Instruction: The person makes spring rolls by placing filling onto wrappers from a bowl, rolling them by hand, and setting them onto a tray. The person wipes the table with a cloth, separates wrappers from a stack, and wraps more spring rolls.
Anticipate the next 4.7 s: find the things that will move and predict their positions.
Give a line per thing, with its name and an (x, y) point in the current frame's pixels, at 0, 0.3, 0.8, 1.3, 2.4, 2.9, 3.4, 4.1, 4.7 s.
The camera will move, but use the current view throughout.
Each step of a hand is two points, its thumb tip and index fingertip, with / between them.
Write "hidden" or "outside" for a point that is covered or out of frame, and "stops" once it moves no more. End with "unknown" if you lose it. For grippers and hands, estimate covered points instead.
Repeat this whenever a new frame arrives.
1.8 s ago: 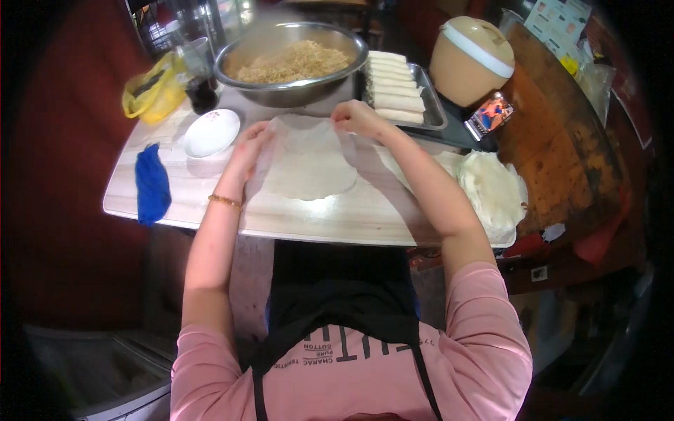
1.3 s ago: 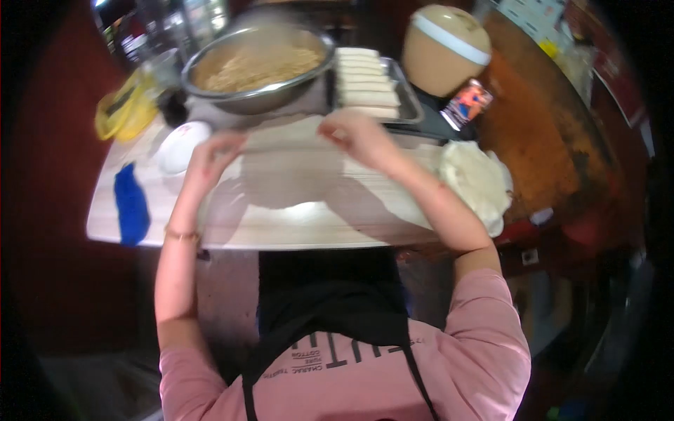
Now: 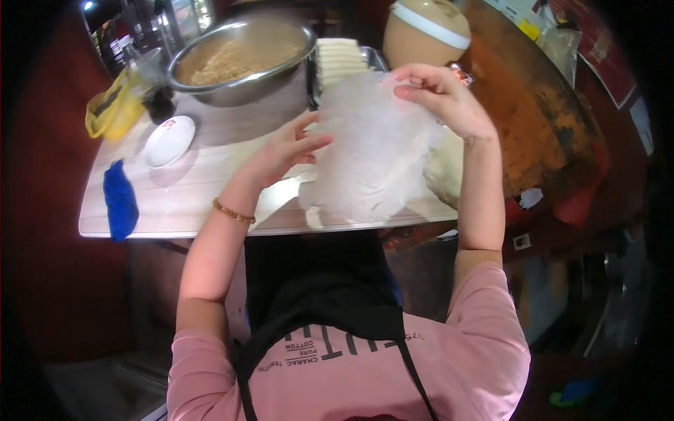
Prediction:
thin round spring roll wrapper: (371, 147) (306, 94) (293, 107) (288, 168) (286, 172) (280, 172) (282, 170) (293, 171) (293, 171)
left hand: (328, 136)/(326, 114) (262, 89)/(263, 89) (248, 81)/(253, 74) (246, 166)/(249, 153) (254, 142)/(248, 136) (235, 155)/(233, 142) (238, 160)/(230, 144) (278, 100)/(282, 98) (255, 104)/(263, 113)
right hand: (397, 91)/(387, 82) (346, 76)/(342, 73) (325, 68)/(319, 62) (328, 168)/(319, 167) (307, 195)/(300, 191) (312, 197)/(306, 193) (323, 192)/(317, 187) (316, 205)/(318, 197) (323, 183)/(335, 185)

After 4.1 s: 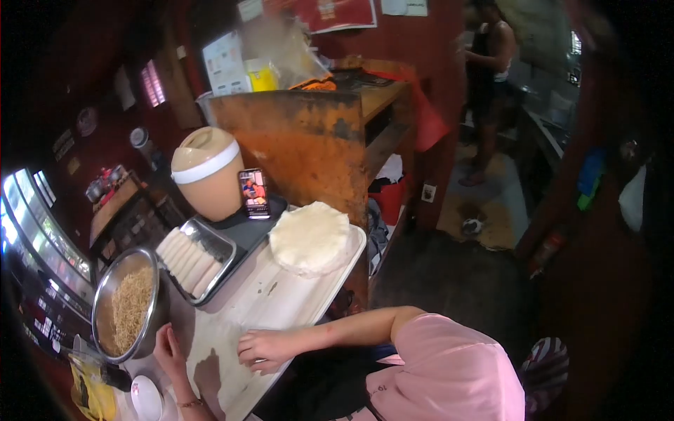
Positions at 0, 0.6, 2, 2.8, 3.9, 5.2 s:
left hand: (172, 327)/(173, 323) (164, 340)/(174, 339) (146, 346)/(163, 346) (145, 346)/(163, 345) (142, 346)/(159, 344) (160, 345)/(161, 354)
right hand: (254, 368)/(250, 363) (244, 352)/(252, 345) (246, 355)/(251, 348) (246, 355)/(250, 348) (244, 357)/(249, 347) (139, 324)/(131, 307)

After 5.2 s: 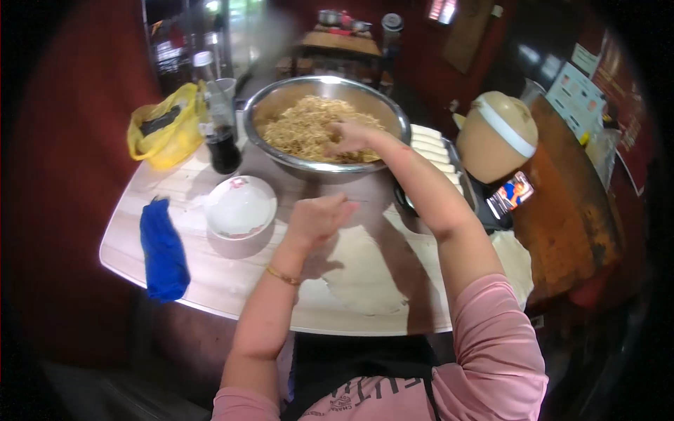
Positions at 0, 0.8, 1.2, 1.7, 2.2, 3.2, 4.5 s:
left hand: (353, 201)/(335, 204) (344, 194)/(333, 201) (343, 194)/(332, 200) (342, 192)/(328, 202) (343, 194)/(333, 198) stops
right hand: (325, 149)/(329, 127) (345, 163)/(331, 153) (348, 156)/(332, 142) (346, 158)/(333, 151) (340, 159)/(327, 145) (337, 163)/(327, 159) (345, 165)/(325, 157)

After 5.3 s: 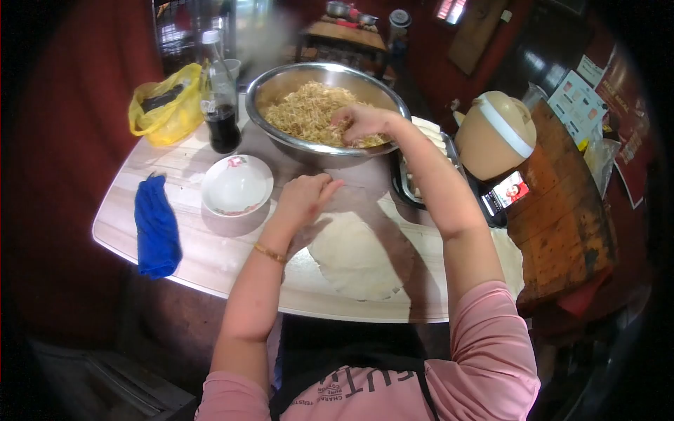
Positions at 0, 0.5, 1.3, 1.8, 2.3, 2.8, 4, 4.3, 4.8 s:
handful of shredded vegetable filling: (343, 131) (369, 179) (360, 233) (361, 233) (360, 237) (368, 233) (375, 236) (374, 234) (366, 237)
left hand: (339, 181)/(327, 188) (336, 187)/(325, 189) (361, 257)/(352, 214) (359, 251)/(359, 205) (360, 243)/(358, 224) (366, 248)/(364, 221) (377, 252)/(380, 210) (376, 248)/(379, 215) (359, 251)/(361, 206)
right hand: (347, 141)/(334, 126) (378, 192)/(362, 172) (376, 233)/(368, 220) (370, 247)/(364, 220) (372, 244)/(369, 231) (383, 242)/(378, 220) (387, 243)/(384, 218) (385, 243)/(382, 225) (388, 237)/(390, 220)

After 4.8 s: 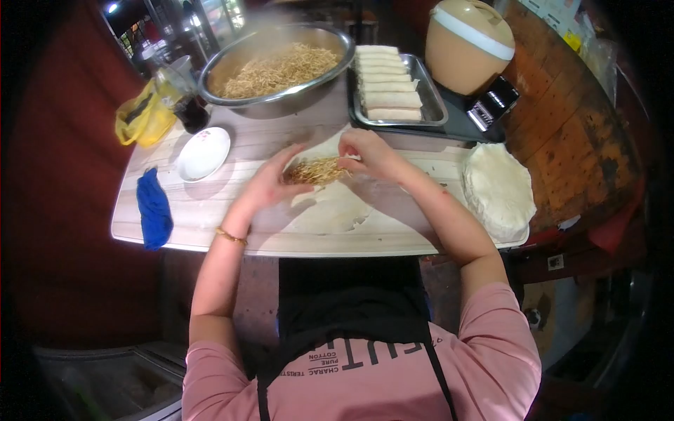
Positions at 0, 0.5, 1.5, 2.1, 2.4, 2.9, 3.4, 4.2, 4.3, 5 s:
left hand: (308, 185)/(303, 141) (317, 185)/(314, 157) (260, 165)/(252, 163) (274, 148)/(267, 146) (276, 166)/(277, 168) (294, 171)/(295, 170) (297, 175)/(295, 169) stops
right hand: (340, 166)/(340, 149) (329, 178)/(319, 157) (362, 145)/(369, 143) (347, 139)/(355, 136) (351, 140)/(355, 147) (345, 143)/(346, 147) (341, 139)/(354, 128) (343, 146)/(350, 140) (347, 153)/(353, 148) (338, 154)/(334, 157)

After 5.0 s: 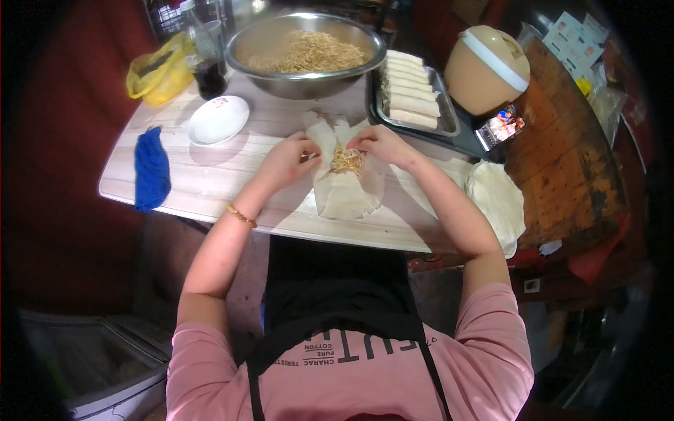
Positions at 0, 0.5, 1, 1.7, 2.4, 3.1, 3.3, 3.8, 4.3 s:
thin round spring roll wrapper: (342, 149) (336, 149) (337, 150) (341, 149) (338, 144) (334, 134) stops
thin round spring roll wrapper: (348, 177) (342, 177) (342, 179) (342, 179) (339, 165) (333, 148) (333, 148) (333, 150) (336, 145)
left hand: (317, 157)/(316, 151) (319, 164)/(316, 153) (322, 167)/(316, 151) (310, 183)/(314, 169) (324, 175)/(321, 161) (323, 141)/(315, 140) (319, 143)/(315, 127) (321, 144)/(316, 123) (335, 155)/(328, 148)
right hand: (358, 145)/(351, 147) (359, 162)/(348, 146) (350, 168)/(352, 144) (366, 180)/(362, 166) (350, 162)/(346, 148) (341, 145)/(343, 133) (339, 137)/(347, 116) (339, 146)/(348, 138) (345, 153)/(350, 149)

